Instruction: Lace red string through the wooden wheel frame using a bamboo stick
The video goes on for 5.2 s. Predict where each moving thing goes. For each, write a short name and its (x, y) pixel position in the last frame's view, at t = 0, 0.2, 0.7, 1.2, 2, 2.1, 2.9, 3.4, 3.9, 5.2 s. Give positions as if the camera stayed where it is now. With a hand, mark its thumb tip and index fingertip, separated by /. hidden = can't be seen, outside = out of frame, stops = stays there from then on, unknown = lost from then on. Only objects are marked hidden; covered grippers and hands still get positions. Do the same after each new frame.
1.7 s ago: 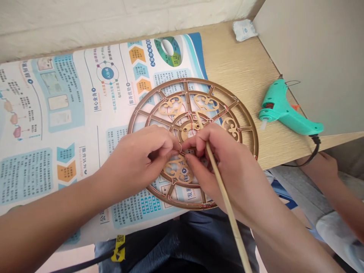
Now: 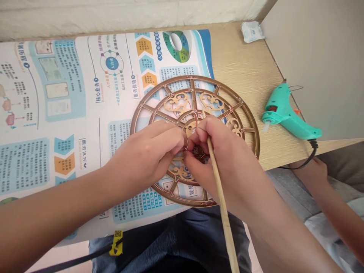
bamboo stick: (220, 190) (220, 190) (231, 187) (227, 189) (218, 193) (217, 193) (203, 184) (205, 183) (201, 180) (231, 187)
thin red string: (189, 140) (188, 141) (188, 141) (187, 142) (188, 141) (188, 141) (189, 141) (187, 146) (189, 146) (208, 149)
left hand: (175, 145)/(168, 157) (173, 145)/(167, 160) (171, 144)/(166, 159) (172, 144)/(165, 158) (169, 145)/(170, 157) (169, 145)/(171, 158) (168, 144)/(172, 157) (168, 144)/(172, 157) (167, 144)/(172, 156) (189, 156)/(195, 163)
right hand: (196, 154)/(206, 149) (195, 154)/(204, 149) (195, 152)/(207, 149) (195, 155)/(204, 145) (193, 153)/(204, 150) (193, 154)/(203, 151) (196, 159)/(200, 163) (197, 159)/(202, 168) (199, 161)/(196, 166) (223, 160)/(234, 164)

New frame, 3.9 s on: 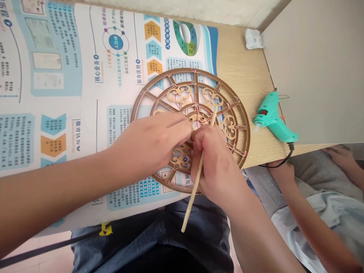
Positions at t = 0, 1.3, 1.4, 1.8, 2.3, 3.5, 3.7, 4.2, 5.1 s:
bamboo stick: (200, 169) (226, 176) (225, 173) (222, 173) (221, 171) (218, 169) (217, 167) (218, 169) (222, 170)
thin red string: (192, 137) (208, 141) (208, 140) (208, 142) (208, 142) (207, 142) (208, 142) (208, 142) (203, 144)
left hand: (169, 134)/(174, 145) (189, 147)/(194, 154) (192, 145)/(195, 153) (194, 145)/(195, 154) (195, 146)/(196, 154) (190, 148)/(193, 152) (189, 148)/(196, 153) (196, 147)/(197, 155) (192, 123)/(198, 116)
right hand: (198, 153)/(198, 155) (220, 153)/(232, 155) (220, 153)/(231, 155) (219, 154)/(228, 155) (217, 155)/(226, 153) (215, 154)/(221, 153) (214, 154)/(220, 153) (213, 153)/(218, 152) (209, 148)/(219, 155)

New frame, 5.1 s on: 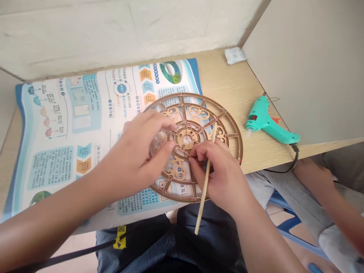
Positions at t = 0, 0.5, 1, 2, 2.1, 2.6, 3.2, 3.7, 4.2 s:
bamboo stick: (206, 177) (209, 184) (203, 186) (202, 175) (201, 174) (196, 174) (199, 177) (212, 185) (199, 175)
thin red string: (189, 155) (181, 153) (175, 148) (178, 147) (178, 147) (178, 147) (178, 149) (179, 149) (178, 153)
left hand: (170, 140)/(176, 134) (173, 152)/(168, 151) (173, 148)/(173, 154) (168, 147)/(174, 154) (169, 148)/(174, 154) (168, 148)/(174, 153) (169, 147)/(174, 154) (168, 147)/(176, 154) (175, 156)/(164, 165)
right hand: (196, 158)/(202, 164) (192, 160)/(198, 160) (178, 151)/(192, 150) (181, 151)/(195, 154) (181, 151)/(195, 153) (183, 156)/(191, 157) (183, 155)/(196, 161) (182, 155)/(200, 153) (188, 151)/(200, 161)

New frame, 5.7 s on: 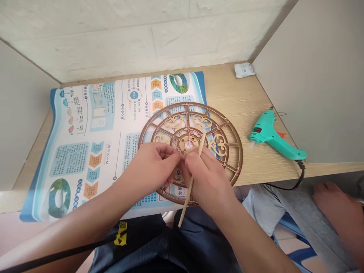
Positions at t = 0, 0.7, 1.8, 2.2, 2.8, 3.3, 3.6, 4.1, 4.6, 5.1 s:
bamboo stick: (192, 180) (211, 191) (203, 187) (202, 186) (208, 187) (197, 186) (193, 186) (197, 182) (196, 183) (191, 176)
thin red string: (183, 155) (181, 154) (183, 152) (181, 152) (179, 151) (178, 150) (177, 151) (175, 150) (175, 151) (177, 154)
left hand: (179, 157)/(178, 163) (178, 152)/(180, 160) (178, 153)/(179, 161) (180, 153)/(179, 161) (178, 152)/(177, 159) (175, 156)/(173, 164) (177, 156)/(175, 164) (168, 152)/(173, 150) (169, 152)/(171, 156) (169, 151)/(170, 157)
right hand: (184, 158)/(190, 177) (187, 157)/(201, 157) (190, 153)/(200, 157) (184, 154)/(197, 157) (182, 152)/(199, 156) (181, 155)/(193, 158) (181, 152)/(192, 158) (182, 152)/(195, 157) (181, 153)/(193, 158) (180, 158)/(192, 162)

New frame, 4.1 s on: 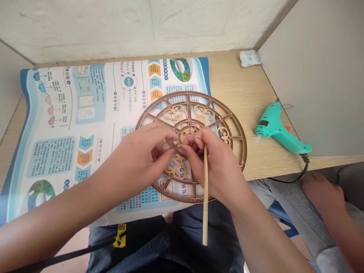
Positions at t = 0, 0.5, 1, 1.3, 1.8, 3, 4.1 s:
bamboo stick: (206, 180) (206, 181) (199, 173) (198, 171) (197, 174) (199, 171) (215, 172)
left hand: (172, 147)/(177, 145) (172, 147)/(174, 152) (172, 146)/(174, 152) (173, 146)/(175, 152) (174, 148)/(177, 154) (151, 123)/(151, 109) (152, 129)/(175, 97)
right hand: (187, 146)/(204, 153) (186, 148)/(201, 153) (184, 153)/(200, 158) (183, 153)/(198, 161) (185, 153)/(197, 159) (184, 153)/(195, 158) (185, 153)/(194, 155)

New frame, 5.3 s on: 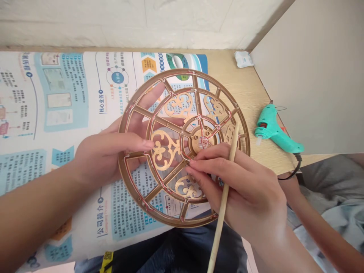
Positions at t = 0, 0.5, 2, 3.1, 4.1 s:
bamboo stick: (225, 197) (222, 198) (228, 202) (215, 212) (247, 206)
thin red string: (189, 162) (187, 162) (187, 161) (187, 156) (204, 150)
left hand: (163, 144)/(158, 98) (158, 145)/(156, 96) (157, 144)/(153, 90) unknown
right hand: (195, 166)/(193, 173) (194, 164)/(189, 168) (196, 158)/(193, 169) (192, 156)/(195, 169) (208, 148)/(206, 152)

